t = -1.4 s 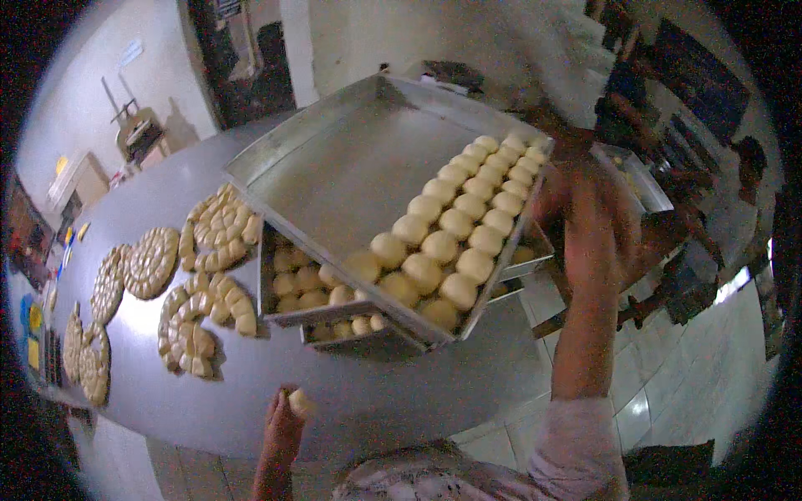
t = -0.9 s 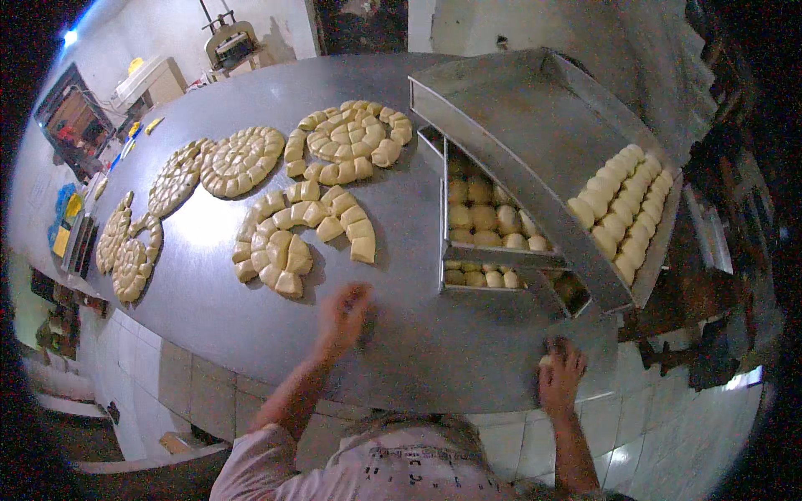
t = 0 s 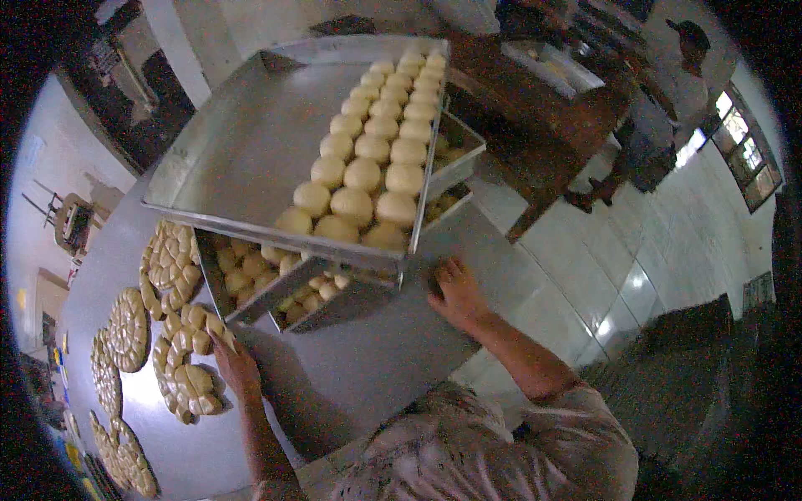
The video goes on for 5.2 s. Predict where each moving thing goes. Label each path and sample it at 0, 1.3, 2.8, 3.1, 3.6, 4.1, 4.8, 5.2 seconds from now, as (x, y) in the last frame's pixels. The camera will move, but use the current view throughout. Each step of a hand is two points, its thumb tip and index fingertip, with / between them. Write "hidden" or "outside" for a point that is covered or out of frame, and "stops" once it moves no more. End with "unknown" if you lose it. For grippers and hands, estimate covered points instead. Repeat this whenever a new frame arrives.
dough piece: (441, 281) (390, 58) stops
dough piece: (227, 338) (359, 367) (476, 250) (504, 248) (262, 216) stops
dough piece: (215, 326) (325, 384) (296, 370) (283, 396) (303, 405) (460, 329) (452, 311) (482, 269)
dough piece: hidden hidden hidden hidden (211, 400) (211, 400) (236, 427) (270, 371)
dough piece: hidden hidden hidden hidden (197, 401) (197, 401) (210, 414) (243, 375)
left hand: (241, 342)/(216, 328) (342, 386)/(326, 365) (318, 373)/(301, 367) (302, 384)/(290, 387) (306, 398)/(298, 395) (265, 413)/(265, 406) (222, 414)/(215, 413) (262, 382)/(242, 361)
right hand: (443, 274)/(447, 260) (403, 383)/(369, 361) (464, 271)/(464, 255) (507, 248)/(497, 228) (279, 85)/(272, 83) (447, 334)/(438, 320) (444, 299)/(450, 280) (463, 283)/(468, 270)

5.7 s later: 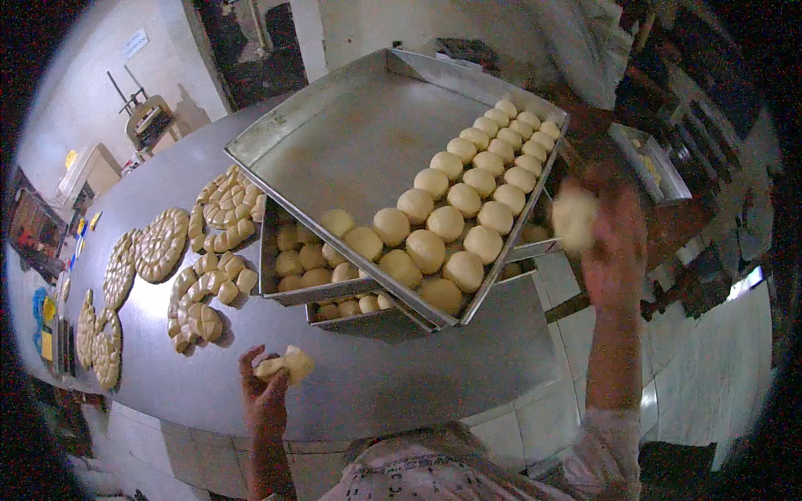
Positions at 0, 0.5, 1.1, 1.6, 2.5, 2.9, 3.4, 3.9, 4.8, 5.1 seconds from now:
dough piece: (574, 218) (367, 204) stops
dough piece: (298, 363) (328, 390) (419, 376) (472, 362) (558, 123) (395, 185) stops
dough piece: (269, 368) (292, 400) (282, 383) (299, 364) (313, 374) (341, 376) (495, 333) (457, 354) (578, 254) (427, 167)
dough piece: (211, 324) (211, 324) (211, 324) (211, 324) (211, 324) (211, 324) (211, 324) (212, 309) (294, 358) (323, 358)
dough piece: hidden (197, 317) (197, 317) (197, 317) (197, 317) (197, 317) (197, 317) (199, 305) (275, 365) (301, 368)
left hand: (284, 371)/(265, 351) (309, 406)/(299, 390) (282, 383)/(272, 379) (306, 379)/(301, 357) (330, 370)/(318, 371) (324, 389)/(334, 373) (219, 337)/(209, 331) (216, 314)/(209, 300) (292, 369)/(280, 345) (314, 373)/(307, 352)
right hand: (575, 221)/(579, 185) (368, 393)/(344, 359) (470, 331)/(490, 313) (470, 352)/(484, 338) (553, 144)/(559, 116) (371, 324)/(370, 290) (480, 337)/(494, 321) (455, 352)/(471, 331) (578, 258)/(581, 224) (481, 96)/(477, 79)

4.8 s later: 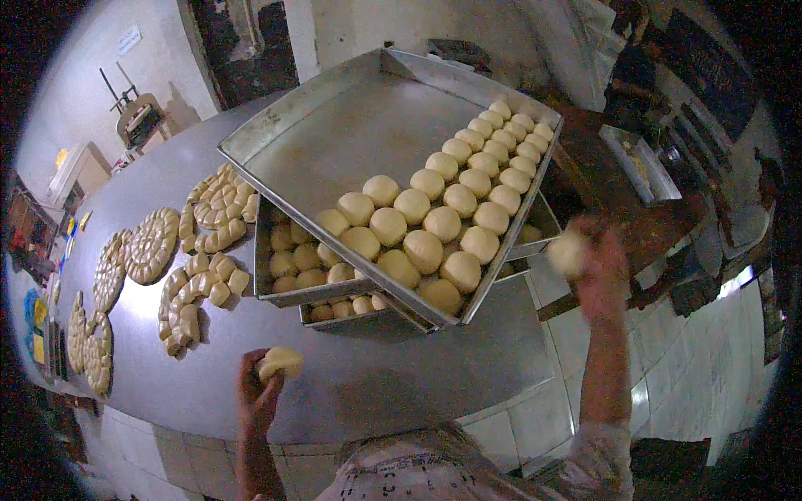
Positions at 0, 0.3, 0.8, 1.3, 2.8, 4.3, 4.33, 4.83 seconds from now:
dough piece: (569, 253) (416, 169) (407, 169) stops
dough piece: (287, 361) (319, 357) (381, 397) (461, 373) (441, 149) (422, 149) stops
dough piece: (268, 368) (296, 369) (290, 386) (241, 372) (322, 372) hidden hidden (542, 321)
dough piece: hidden hidden (171, 343) (171, 343) (171, 343) (207, 396) (211, 394) (283, 365)
dough piece: hidden hidden (164, 327) (164, 327) (164, 327) (206, 369) (208, 368) (259, 361)
left hand: (285, 372)/(272, 348) (307, 376)/(300, 354) (283, 391)/(281, 374) (263, 374)/(252, 362) (306, 367)/(311, 365) (195, 362)/(202, 363) (197, 360)/(205, 362) (263, 362)/(262, 347)
right hand: (569, 257)/(572, 223) (474, 98)/(471, 80) (384, 404)/(375, 384) (450, 363)/(461, 349) (486, 78)/(484, 75) (478, 327)/(488, 318) (470, 327)/(480, 317) (547, 319)/(548, 298)

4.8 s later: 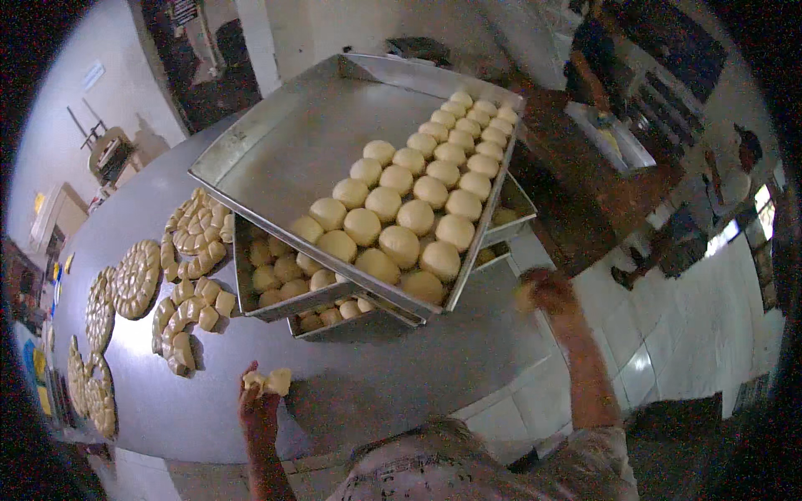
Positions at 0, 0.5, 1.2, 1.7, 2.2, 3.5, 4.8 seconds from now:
dough piece: (526, 298) (397, 137) stops
dough piece: (278, 382) (290, 395) (406, 369) (464, 349) (534, 277) hidden (412, 125)
dough piece: (254, 382) (260, 400) (250, 410) (270, 396) (292, 376) hidden (560, 239)
dough piece: hidden hidden hidden (155, 347) (155, 347) (166, 365) (246, 390)
left hand: (259, 383)/(256, 369) (266, 402)/(254, 383) (266, 408)/(252, 408) (269, 391)/(268, 389) (301, 387)/(287, 373) (179, 358)/(175, 358) (240, 392)/(229, 376)
right hand: (531, 295)/(529, 275) (477, 48)/(461, 50) (444, 325)/(458, 312) (451, 342)/(461, 326) (544, 266)/(539, 254) (404, 381)/(407, 360) (585, 239)/(575, 211)

